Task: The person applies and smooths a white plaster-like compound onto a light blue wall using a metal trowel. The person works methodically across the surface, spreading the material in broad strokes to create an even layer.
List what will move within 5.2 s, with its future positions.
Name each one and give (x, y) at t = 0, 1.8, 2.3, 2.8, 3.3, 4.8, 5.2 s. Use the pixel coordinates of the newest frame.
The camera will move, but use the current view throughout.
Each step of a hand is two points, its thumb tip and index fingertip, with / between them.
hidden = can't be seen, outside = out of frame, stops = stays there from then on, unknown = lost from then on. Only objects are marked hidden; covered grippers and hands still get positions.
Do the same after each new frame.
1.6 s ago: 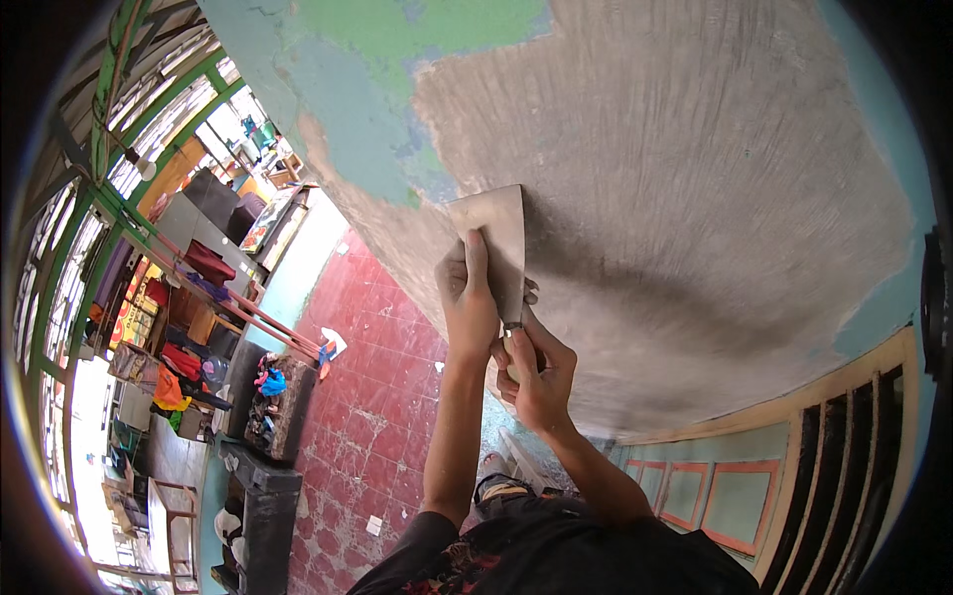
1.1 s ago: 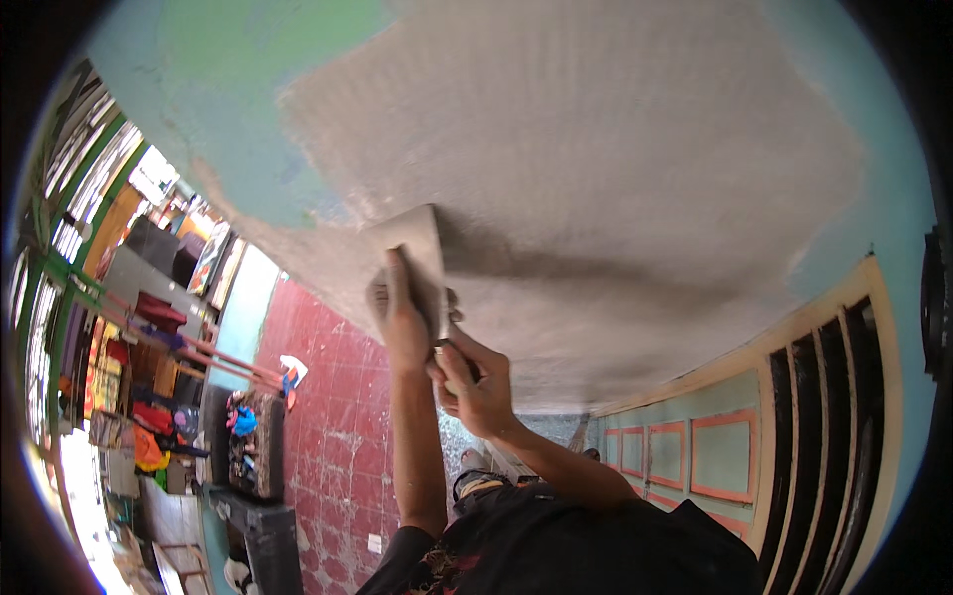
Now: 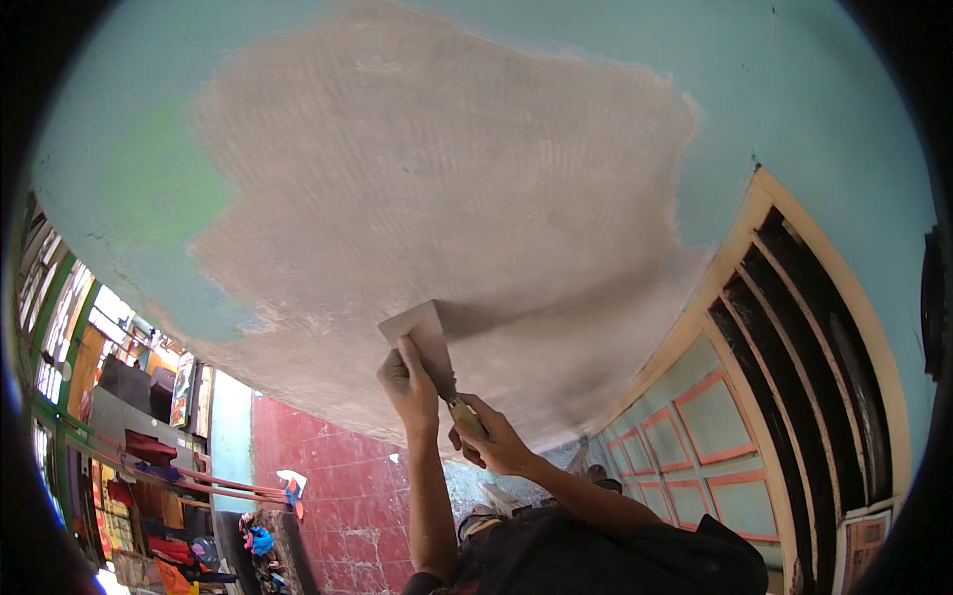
metal putty knife: (439, 369) (647, 289) (650, 283) (650, 279) (641, 278) (647, 268) (645, 264)
left hand: (401, 338)/(425, 361) (659, 261)/(649, 278) (663, 257)/(644, 282) (656, 258)/(644, 277) (650, 253)/(637, 270) (652, 236)/(640, 259) (651, 228)/(640, 250)
right hand: (453, 425)/(445, 399) (646, 325)/(638, 310) (650, 320)/(641, 304) (648, 316)/(638, 298) (637, 316)/(630, 298) (647, 306)/(638, 284) (639, 298)/(632, 276)

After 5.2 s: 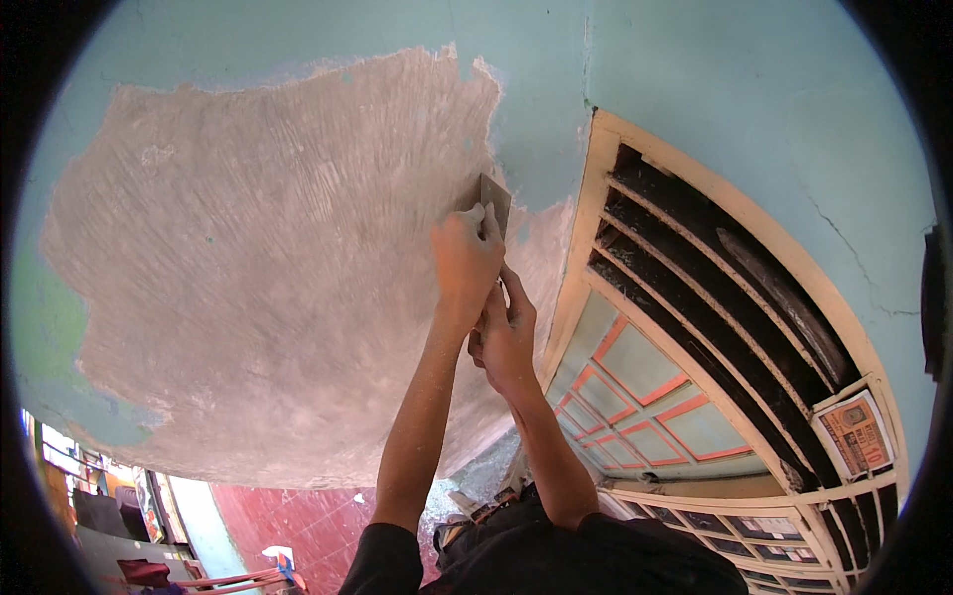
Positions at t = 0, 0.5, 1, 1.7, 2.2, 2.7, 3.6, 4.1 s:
metal putty knife: (493, 244) (480, 244) (474, 252) (509, 228) (508, 237) (504, 242) (468, 230) (474, 224)
left hand: (489, 206)/(485, 232) (486, 209)/(480, 223) (484, 210)/(470, 225) (519, 184)/(509, 198) (506, 198)/(502, 221) (497, 213)/(494, 238) (478, 182)/(460, 197) (476, 159)/(463, 156)
right hand: (494, 279)/(485, 259) (474, 282)/(468, 260) (476, 280)/(467, 252) (513, 252)/(499, 233) (511, 273)/(501, 253) (509, 285)/(503, 259) (474, 266)/(466, 232) (488, 232)/(468, 193)

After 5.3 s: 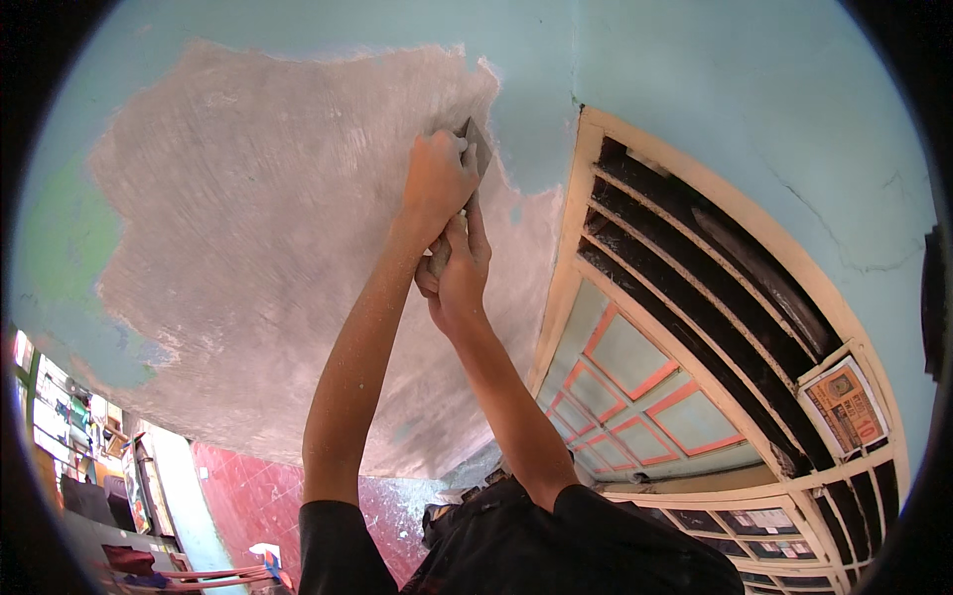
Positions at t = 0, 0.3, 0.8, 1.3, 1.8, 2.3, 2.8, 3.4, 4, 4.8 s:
metal putty knife: (465, 181) (480, 176) (523, 237) (514, 259) (521, 250) (543, 213) (522, 268) (544, 247) (563, 284) (554, 244)
left hand: (473, 148)/(458, 160) (486, 137)/(470, 147) (462, 288)/(462, 276) (421, 555)/(419, 558) (410, 529)/(418, 532) stops
right hand: (452, 214)/(460, 183) (479, 192)/(475, 167) (515, 265)/(526, 237) (516, 284)/(515, 267) (519, 275)/(518, 262) (534, 236)/(534, 227) (522, 288)/(523, 275) (541, 270)/(541, 257) (562, 301)/(565, 286) (558, 267)/(559, 250)

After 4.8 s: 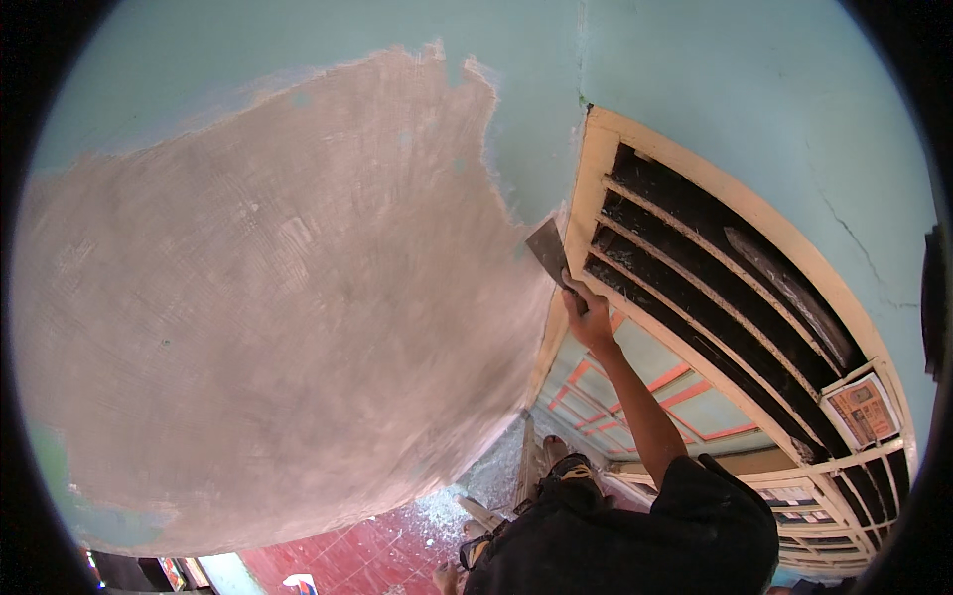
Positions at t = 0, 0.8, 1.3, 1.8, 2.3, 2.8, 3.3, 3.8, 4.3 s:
metal putty knife: (557, 265) (538, 278) (532, 284) (579, 256) (580, 220) (576, 214) (563, 210) (560, 219) (596, 183)
right hand: (565, 291)/(563, 271) (543, 305)/(542, 283) (536, 312)/(535, 293) (571, 300)/(581, 261) (592, 257)/(587, 233) (580, 251)/(578, 224) (576, 247)/(569, 223) (576, 252)/(570, 228) (601, 224)/(601, 193)

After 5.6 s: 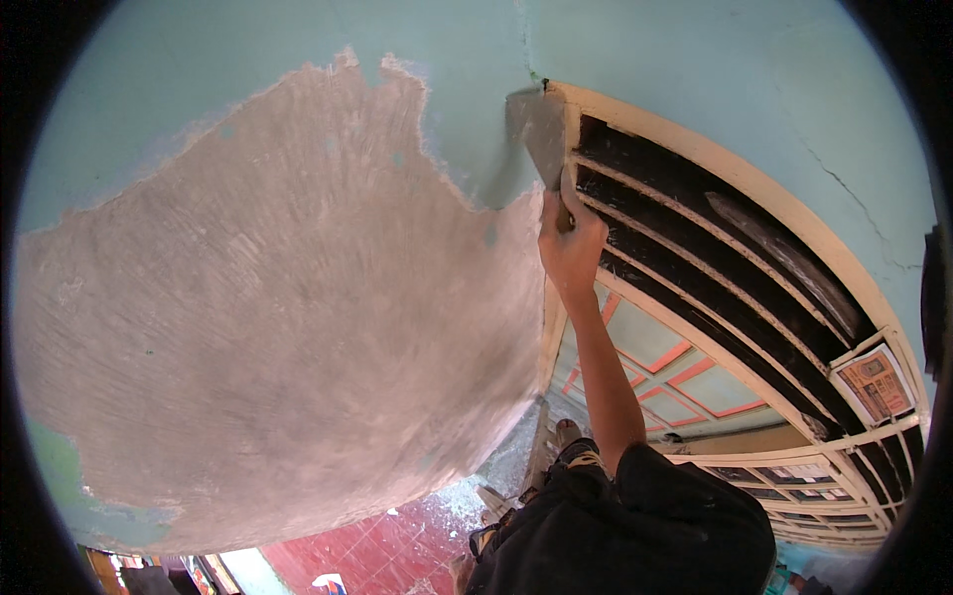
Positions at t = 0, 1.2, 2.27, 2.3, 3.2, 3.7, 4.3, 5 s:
metal putty knife: (551, 167) (526, 168) (523, 153) (514, 156) (467, 37) (329, 219) (414, 210) (522, 258)
right hand: (546, 201)/(563, 172) (536, 210)/(532, 183) (520, 186)/(518, 175) (515, 190)/(514, 179) (480, 71)/(477, 34) (371, 274)/(333, 203) (440, 255)/(423, 200) (535, 267)/(528, 273)

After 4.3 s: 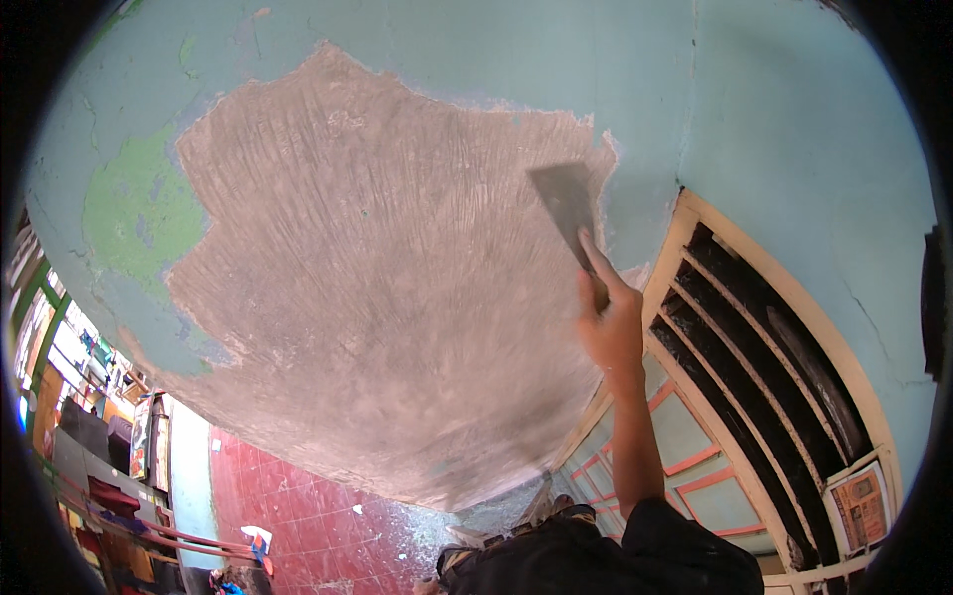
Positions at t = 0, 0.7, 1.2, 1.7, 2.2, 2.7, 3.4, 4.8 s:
metal putty knife: (578, 237) (616, 316) (596, 333) (689, 337) (658, 348) (584, 323) (599, 312) (601, 301)
right hand: (581, 275)/(587, 232) (622, 328)/(617, 328) (598, 346)/(587, 341) (678, 347)/(664, 352) (650, 360)/(636, 363) (578, 352)/(585, 327) (590, 335)/(589, 331) (592, 320)/(588, 338)

